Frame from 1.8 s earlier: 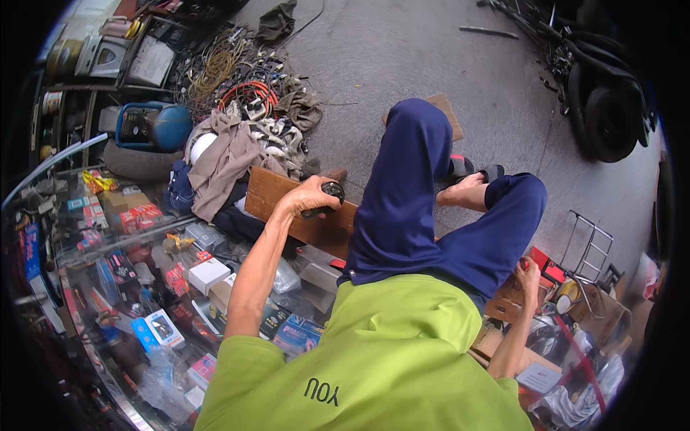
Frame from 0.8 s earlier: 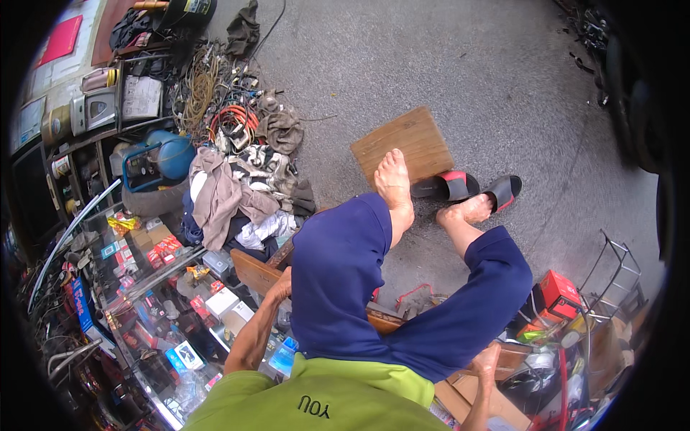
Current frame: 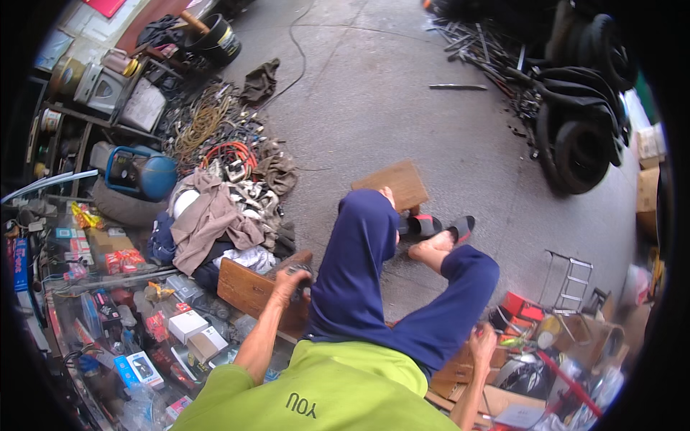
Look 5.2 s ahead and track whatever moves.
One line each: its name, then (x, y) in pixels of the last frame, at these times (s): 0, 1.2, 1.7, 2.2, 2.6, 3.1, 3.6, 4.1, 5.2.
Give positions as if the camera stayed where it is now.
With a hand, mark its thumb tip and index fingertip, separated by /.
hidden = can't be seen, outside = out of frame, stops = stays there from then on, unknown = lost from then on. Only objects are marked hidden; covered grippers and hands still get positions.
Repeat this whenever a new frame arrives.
round black metal horn: (299, 280) (311, 383) (327, 388) (318, 396) (274, 370) (256, 349) (255, 355) (250, 347) (261, 342)
long screwdriver with red handle: (478, 329) outside outside (424, 407) (401, 425) (385, 411) (388, 407) (375, 403) (378, 388)
wooden bench: (275, 302) (230, 354) stops
left hand: (307, 271)/(307, 271) (338, 412)/(327, 348) (350, 420)/(348, 351) (339, 427)/(333, 358) (308, 394)/(268, 335) (294, 364)/(243, 324) (291, 368)/(245, 333) (283, 359)/(238, 327) (288, 354)/(249, 317)

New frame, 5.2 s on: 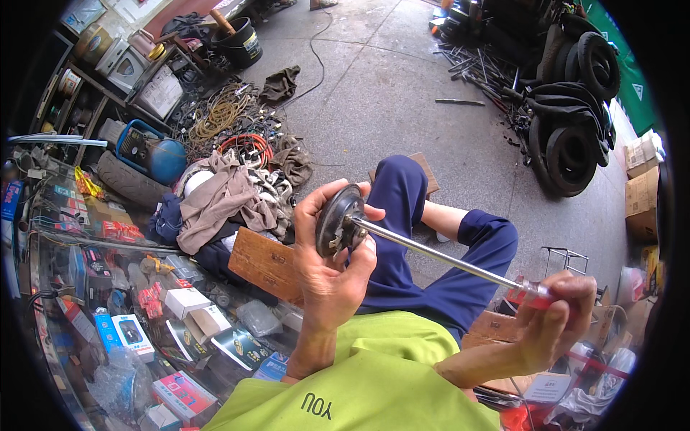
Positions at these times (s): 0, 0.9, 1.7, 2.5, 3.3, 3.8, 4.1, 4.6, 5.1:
round black metal horn: (341, 220) (344, 223) (328, 221) (326, 221) (340, 223) (344, 225) (336, 218) (265, 163) (323, 147)
long screwdriver with red handle: (464, 265) (465, 255) (454, 261) (456, 255) (462, 256) (464, 264) (457, 255) (529, 184) (533, 185)
left hand: (368, 239)/(338, 183) (371, 243)/(339, 187) (360, 240)/(327, 185) (361, 239)/(327, 183) (371, 241)/(339, 185) (372, 243)/(342, 186) (366, 235)/(339, 179) (272, 164)/(273, 154) (330, 158)/(333, 139)
right hand: (564, 307)/(560, 285) (573, 285)/(564, 264) (522, 300)/(544, 283) (526, 293)/(548, 267) (555, 289)/(565, 258) (567, 304)/(564, 284) (561, 289)/(560, 271) (547, 186)/(542, 193) (576, 195)/(566, 198)

